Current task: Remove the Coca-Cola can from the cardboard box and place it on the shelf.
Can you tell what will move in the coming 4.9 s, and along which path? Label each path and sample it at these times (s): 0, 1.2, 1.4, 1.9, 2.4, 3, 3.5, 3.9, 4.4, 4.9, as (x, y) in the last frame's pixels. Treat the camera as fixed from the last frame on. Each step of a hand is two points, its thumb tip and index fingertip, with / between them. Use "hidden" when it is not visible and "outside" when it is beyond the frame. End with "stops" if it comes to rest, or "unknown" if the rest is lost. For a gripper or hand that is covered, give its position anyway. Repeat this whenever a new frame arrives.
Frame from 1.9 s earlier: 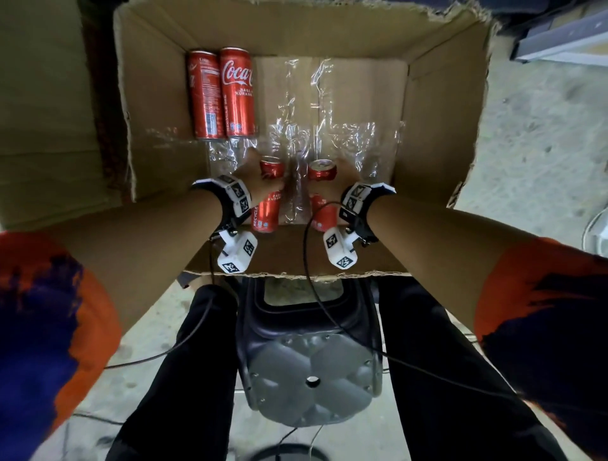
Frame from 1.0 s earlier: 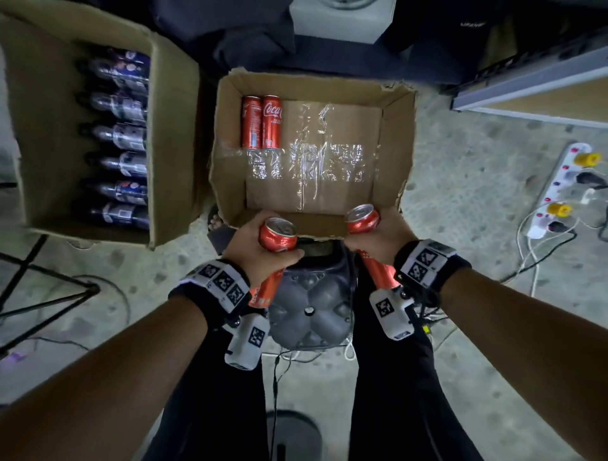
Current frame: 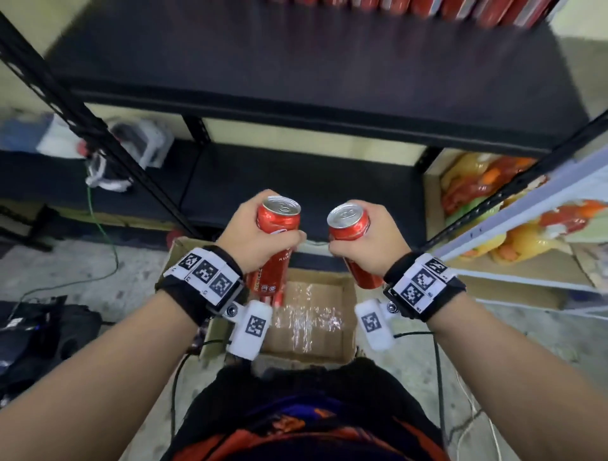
red Coca-Cola can: (273, 251) outside outside (205, 23) (207, 24) (213, 18) outside outside outside outside
red Coca-Cola can: (357, 246) outside outside (268, 15) (265, 16) (250, 14) outside outside outside outside
left hand: (302, 237)/(288, 219) outside outside outside outside outside outside outside outside outside
right hand: (329, 245)/(334, 228) outside outside outside outside outside outside outside outside outside

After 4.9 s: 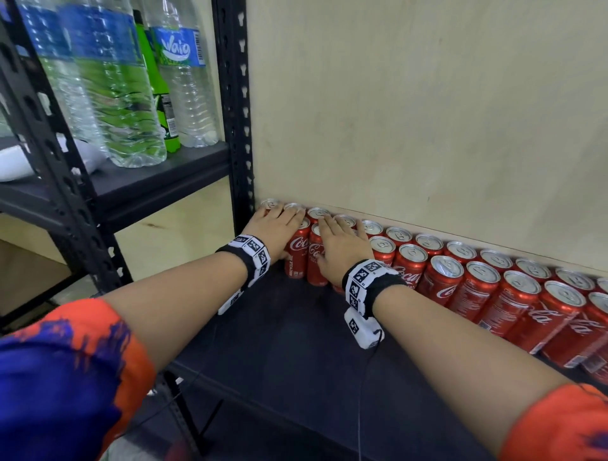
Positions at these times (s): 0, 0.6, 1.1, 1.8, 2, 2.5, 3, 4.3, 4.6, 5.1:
left hand: (289, 258)/(299, 208) (270, 262)/(253, 239) (204, 405)/(210, 337) outside outside outside outside outside outside outside
right hand: (318, 251)/(323, 214) (313, 272)/(330, 249) (303, 421)/(351, 362) outside outside outside outside outside outside outside

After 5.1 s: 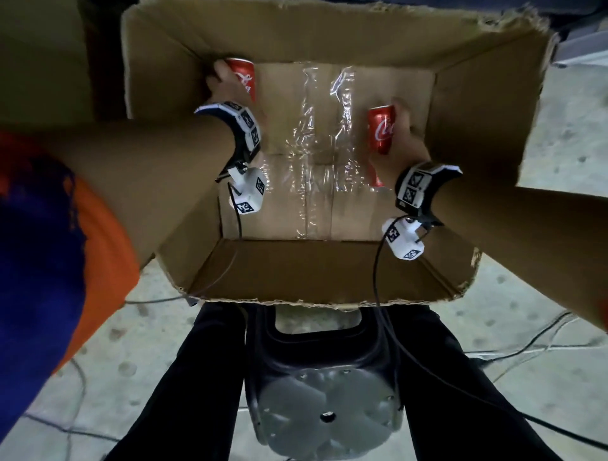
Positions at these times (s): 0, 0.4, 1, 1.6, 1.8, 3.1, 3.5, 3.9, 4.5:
red Coca-Cola can: (241, 93) (248, 158) (269, 347) hidden hidden hidden hidden hidden hidden
red Coca-Cola can: (381, 144) (392, 135) (478, 323) hidden hidden hidden hidden hidden hidden
right hand: (369, 144)/(398, 101) (372, 137)/(415, 105) (401, 254)/(432, 207) unknown

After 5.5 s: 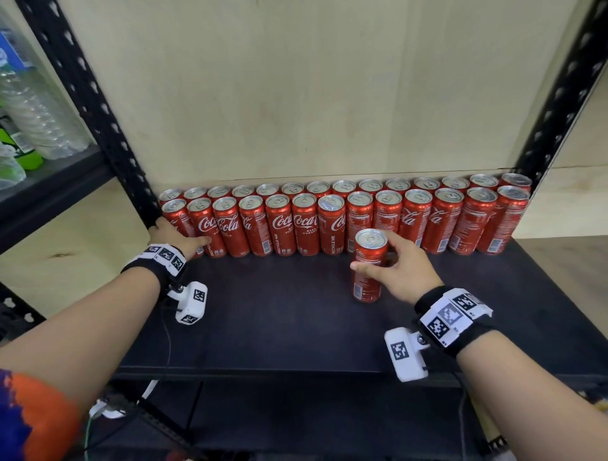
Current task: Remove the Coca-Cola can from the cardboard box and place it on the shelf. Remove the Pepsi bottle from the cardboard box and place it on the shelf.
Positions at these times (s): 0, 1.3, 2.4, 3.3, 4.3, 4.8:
red Coca-Cola can: (369, 265) (503, 237) (488, 257) hidden hidden hidden
left hand: (211, 237)/(168, 227) (359, 326)/(342, 280) (239, 412)/(233, 356) outside outside unknown
right hand: (352, 266)/(364, 234) (483, 229)/(523, 219) (380, 390)/(385, 342) outside outside outside

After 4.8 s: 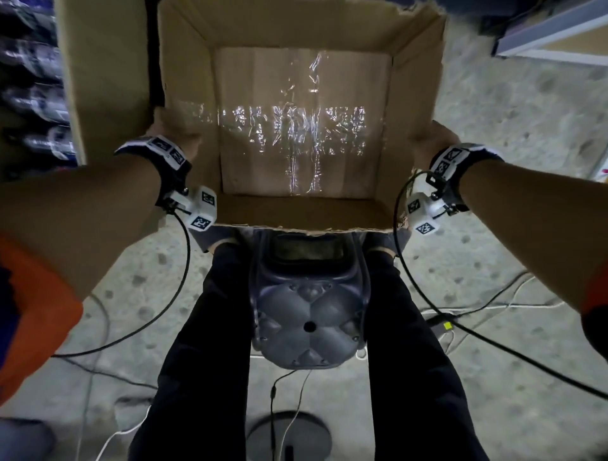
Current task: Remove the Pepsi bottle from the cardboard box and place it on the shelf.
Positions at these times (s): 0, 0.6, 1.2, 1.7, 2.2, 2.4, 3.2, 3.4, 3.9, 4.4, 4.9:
shallow taped cardboard box: (301, 122) (357, 119) (564, 176) (567, 219) (536, 223) (524, 211) stops
cardboard box of Pepsi bottles: (52, 95) (52, 95) (52, 95) (52, 95) (52, 95) (52, 95) (52, 95) (52, 95) (52, 95) (82, 113) (94, 117)
right hand: (411, 138)/(421, 131) (467, 171)/(460, 168) (565, 300)/(561, 295) (532, 331)/(524, 323) (518, 330)/(514, 325) (522, 328)/(511, 329) (491, 239)/(504, 225) (425, 199)/(452, 152) (132, 118)/(148, 38) outside outside

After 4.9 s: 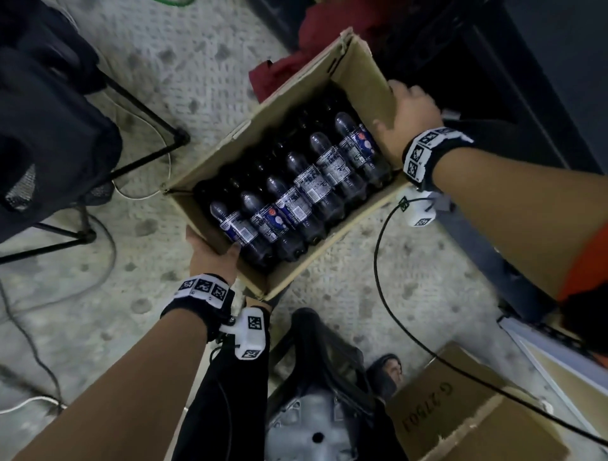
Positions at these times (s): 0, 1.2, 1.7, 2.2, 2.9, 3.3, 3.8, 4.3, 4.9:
cardboard box of Pepsi bottles: (290, 176) (282, 174) (293, 195) (339, 212) (420, 282) (438, 298) (436, 306) stops
left hand: (235, 244)/(189, 225) (223, 255)/(209, 241) unknown
right hand: (378, 122)/(395, 89) (386, 125)/(395, 120) (420, 204)/(433, 211) (445, 296)/(443, 303) (507, 380)/(504, 384) (528, 407)/(525, 400) (547, 379)/(574, 357) (527, 315)/(547, 292) (527, 315)/(535, 292)

